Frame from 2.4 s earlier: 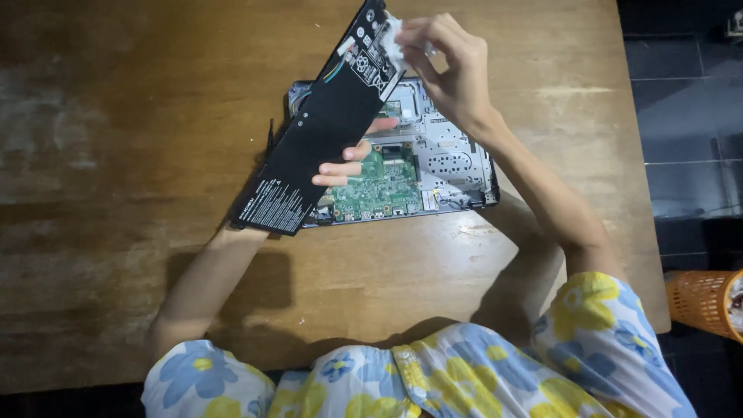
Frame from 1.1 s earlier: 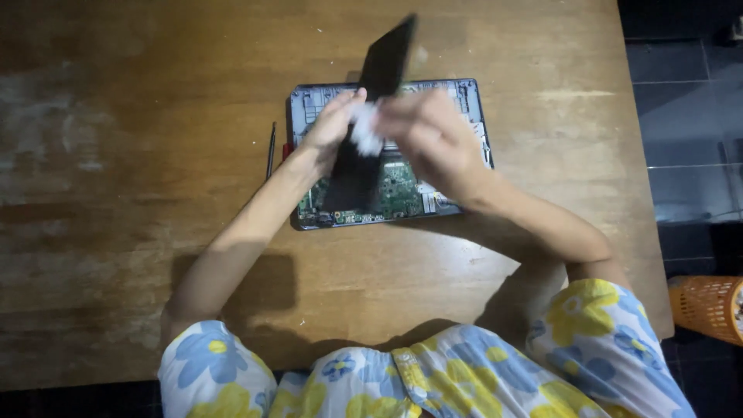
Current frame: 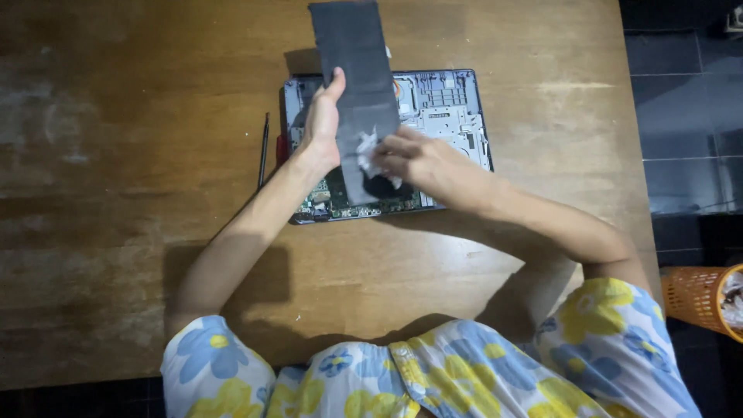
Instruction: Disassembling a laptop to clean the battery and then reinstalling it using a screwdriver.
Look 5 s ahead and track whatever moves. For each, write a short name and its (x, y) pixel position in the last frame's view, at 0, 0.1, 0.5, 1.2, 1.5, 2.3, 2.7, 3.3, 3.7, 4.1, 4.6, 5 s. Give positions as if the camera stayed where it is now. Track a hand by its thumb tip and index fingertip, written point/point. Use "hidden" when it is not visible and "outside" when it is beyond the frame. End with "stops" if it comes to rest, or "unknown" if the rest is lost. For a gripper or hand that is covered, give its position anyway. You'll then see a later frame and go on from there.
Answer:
black laptop battery: (359, 99) (369, 83) (363, 92) (369, 125) (372, 129) (373, 124) (360, 97) (365, 125) (356, 110) (357, 114) (356, 119) (369, 128)
crumpled white tissue: (373, 157) (353, 181) (348, 195) (346, 169) (345, 112) (380, 62) (353, 197) (354, 72) (338, 135) (333, 144) (331, 122) (355, 26)
left hand: (340, 68)/(328, 83) (348, 67)/(328, 80) (337, 62)/(337, 70) (326, 61)/(355, 97) (326, 63)/(358, 88) (364, 87)/(363, 79) (342, 69)/(345, 65) (340, 82)/(325, 89) (318, 69)/(328, 70) (316, 68)/(331, 80) (319, 66)/(323, 84) (333, 76)/(335, 81)
right hand: (393, 176)/(376, 167) (374, 201)/(358, 189) (369, 203)/(359, 195) (357, 183)/(358, 179) (359, 127)/(359, 129) (407, 72)/(390, 79) (367, 208)/(370, 207) (370, 88)/(365, 87) (355, 140)/(350, 134) (342, 159)/(340, 153) (343, 140)/(347, 143) (363, 42)/(366, 33)

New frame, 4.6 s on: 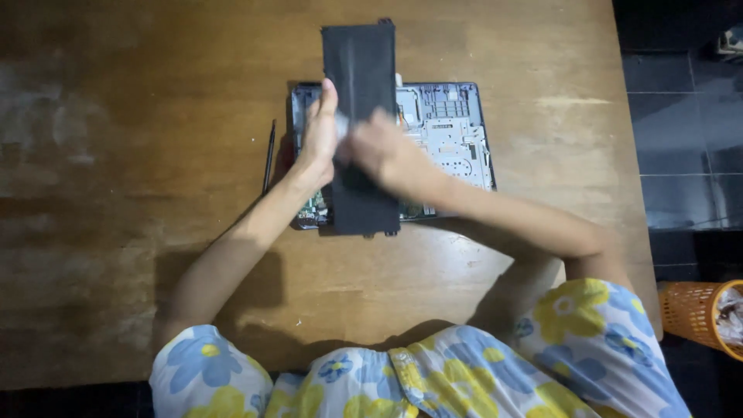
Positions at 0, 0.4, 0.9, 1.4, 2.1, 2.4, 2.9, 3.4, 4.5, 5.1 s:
black laptop battery: (362, 128) (374, 137) (370, 137) (377, 143) (351, 147) (204, 112) (218, 124) (339, 118) (424, 77) (384, 57)
crumpled white tissue: (341, 130) (369, 40) (388, 62) (384, 64) (351, 104) (287, 121) (238, 136) stops
left hand: (329, 76)/(331, 93) (342, 86)/(343, 90) (346, 84)/(344, 85) (358, 88)/(364, 85) (326, 88)/(359, 117) (127, 41)/(154, 47) (219, 66)/(240, 96) (357, 124)/(400, 152) (353, 120)/(350, 108) (446, 156)/(428, 134)
right hand: (351, 148)/(354, 151) (373, 54)/(376, 46) (394, 73)/(392, 67) (393, 75)/(390, 76) (364, 114)/(361, 112) (304, 118)/(301, 123) (296, 89)/(275, 77) (407, 43)/(412, 28) (465, 84)/(449, 61) (416, 33)/(431, 23)

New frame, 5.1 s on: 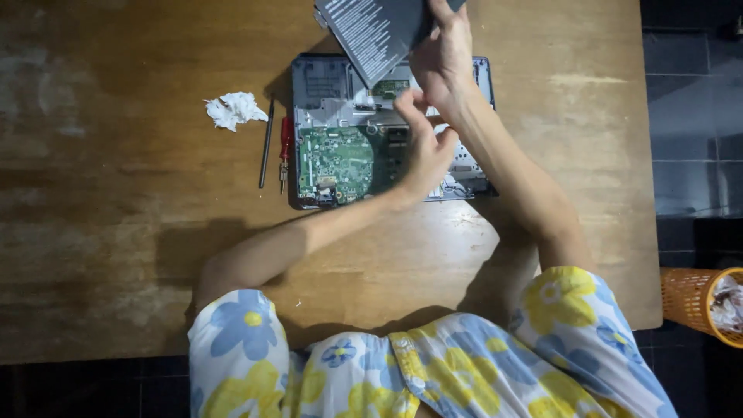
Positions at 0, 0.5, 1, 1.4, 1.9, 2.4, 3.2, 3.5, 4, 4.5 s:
black laptop battery: (389, 23) (445, 52) (388, 76) (393, 85) stops
left hand: (451, 133)/(434, 109) (433, 95)/(441, 69) (282, 89)/(279, 65) (296, 111)/(301, 93) (301, 116)/(305, 100) (307, 116)/(309, 110) (356, 128)/(354, 90) (338, 121)/(350, 107) (338, 125)/(344, 117) (339, 125)/(341, 122)
right hand: outside (433, 10)/(446, 9) (378, 59)/(382, 63) (384, 70)/(381, 72) (384, 72)/(379, 74) (388, 82)/(381, 56) (483, 115)/(482, 101) (482, 116)/(477, 110) (368, 120)/(361, 105) (353, 118)/(356, 117)

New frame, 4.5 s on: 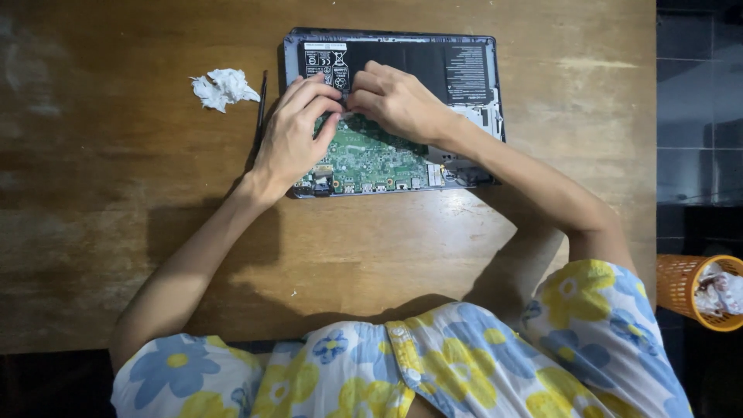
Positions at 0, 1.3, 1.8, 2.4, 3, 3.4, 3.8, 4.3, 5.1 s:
red-handled screwdriver: (273, 143) (273, 143) (272, 131) (365, 78) (387, 70) (392, 83) (387, 82) (378, 79) (383, 99)
left hand: (337, 113)/(338, 109) (261, 89)/(266, 84) (268, 151)/(265, 147) (339, 109)/(348, 104) (351, 96)/(357, 92) (349, 103)/(348, 89) (350, 104)/(352, 94) (352, 100)/(343, 94) (343, 92)/(336, 91)
right hand: (351, 104)/(355, 104) (372, 114)/(364, 101) (395, 113)/(388, 102) (361, 72)/(350, 74) (379, 69)/(373, 73) (385, 94)/(375, 93) (382, 85)/(377, 78) (374, 67)/(375, 68) (372, 68)/(383, 76)

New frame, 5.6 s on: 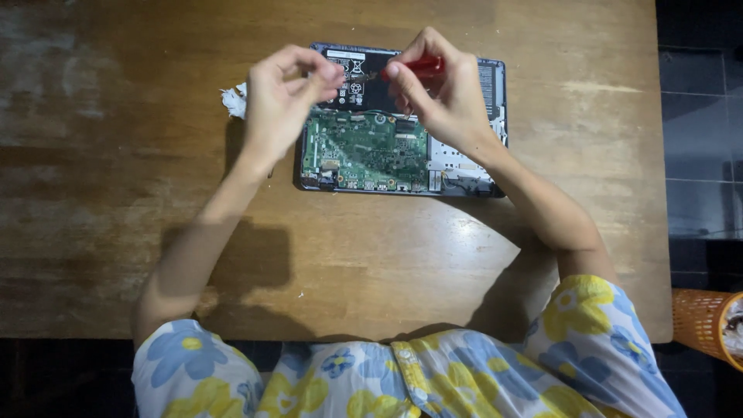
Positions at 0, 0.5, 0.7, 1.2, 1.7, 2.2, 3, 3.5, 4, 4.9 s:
red-handled screwdriver: (394, 72) (395, 67) (389, 73) (389, 74) (390, 78) (367, 44) (339, 59) (332, 63) (315, 58) (315, 79)
left hand: (335, 70)/(332, 70) (338, 75)/(338, 55) (341, 81)/(335, 51) (340, 84)/(341, 53) (338, 85)/(345, 53) (318, 67)/(323, 48) (332, 80)/(333, 56) (318, 78)/(324, 77) (320, 91)/(316, 85) (317, 92)/(322, 85)
right hand: (386, 68)/(400, 78) (389, 64)/(397, 69) (385, 69)/(396, 75) (384, 71)/(395, 77) (382, 85)/(386, 81) (343, 59)/(349, 53) (319, 73)/(328, 68) (312, 75)/(319, 67) (286, 71)/(323, 57) (315, 74)/(317, 64)

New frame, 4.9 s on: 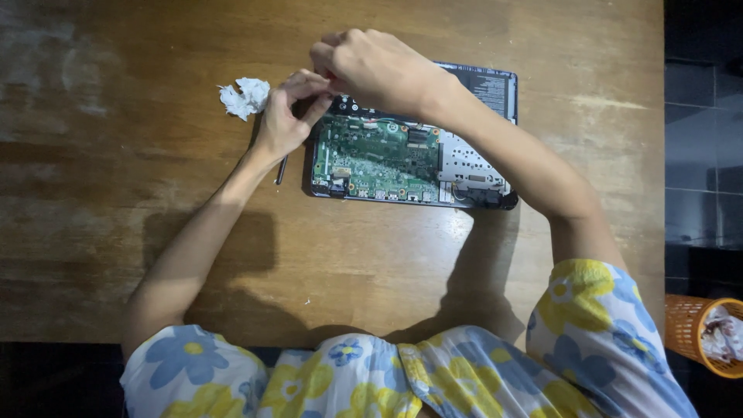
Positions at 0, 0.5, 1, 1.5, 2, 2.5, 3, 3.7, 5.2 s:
right hand: (332, 80)/(334, 70) (342, 74)/(337, 65) (336, 79)/(336, 62) (337, 79)/(337, 68) (334, 74)/(338, 62) (324, 73)/(337, 59) (328, 66)/(338, 53) (342, 70)/(333, 66) (315, 69)/(344, 58)

